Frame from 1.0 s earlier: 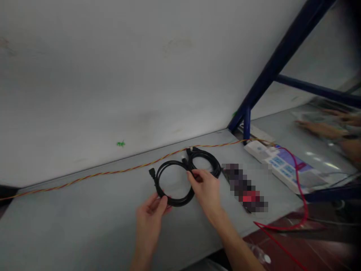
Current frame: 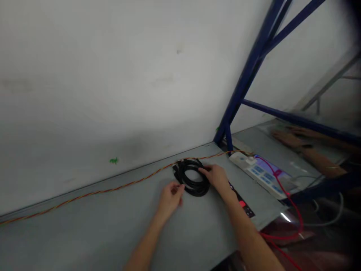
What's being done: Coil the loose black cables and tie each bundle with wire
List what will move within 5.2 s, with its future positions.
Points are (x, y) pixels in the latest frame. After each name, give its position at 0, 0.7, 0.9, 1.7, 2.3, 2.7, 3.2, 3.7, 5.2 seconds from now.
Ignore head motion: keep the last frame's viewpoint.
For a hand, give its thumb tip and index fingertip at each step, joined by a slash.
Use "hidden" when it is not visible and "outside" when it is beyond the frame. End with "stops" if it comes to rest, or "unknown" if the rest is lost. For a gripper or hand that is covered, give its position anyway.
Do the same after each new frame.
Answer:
left hand: (184, 185)/(183, 189) (151, 209)/(148, 190) (149, 209)/(149, 190) (154, 215)/(151, 191) (158, 235)/(150, 194) (157, 227)/(151, 195) (159, 227)/(155, 196) (160, 227)/(158, 197) (162, 234)/(161, 202)
right hand: (200, 168)/(203, 170) (150, 208)/(146, 189) (152, 207)/(147, 189) (154, 216)/(150, 191) (159, 233)/(150, 193) (159, 225)/(151, 195) (155, 201)/(155, 201) unknown

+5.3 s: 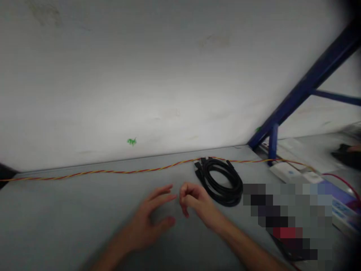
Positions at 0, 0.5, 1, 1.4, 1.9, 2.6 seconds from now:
coiled black cable: (221, 181) (218, 177) (226, 169) (214, 173) (177, 189) (170, 200)
left hand: (173, 221)/(175, 200) (164, 208)/(166, 210) (165, 206)/(166, 207) (162, 197)/(163, 187) (159, 193)/(159, 193) (151, 196)/(147, 187)
right hand: (183, 200)/(184, 200) (205, 174)/(212, 177) (221, 162)/(224, 163) (235, 172)/(232, 174) (193, 173)/(190, 181) (185, 187)/(186, 196)

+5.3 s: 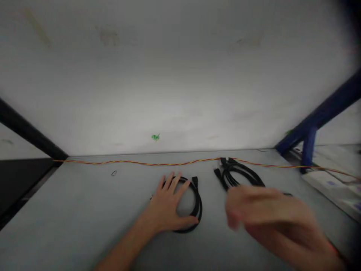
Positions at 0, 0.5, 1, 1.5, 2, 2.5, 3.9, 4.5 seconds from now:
coiled black cable: (184, 205) (184, 203) (187, 201) stops
black twist tie: hidden hidden hidden (199, 185) (198, 190) hidden (141, 168) (139, 169)
left hand: (197, 224)/(190, 182) (195, 221)/(189, 181) (194, 220)/(190, 181) (190, 196)/(192, 188) (187, 193)/(184, 200) (185, 214)/(186, 218) (145, 176)/(138, 180) (157, 209)/(157, 200)
right hand: (216, 202)/(206, 196) (204, 191)/(199, 193) (201, 186)/(203, 189) (197, 185)/(196, 186) (202, 200)/(193, 190) (206, 226)/(204, 211) (208, 181)/(204, 180) (203, 190)/(204, 190)

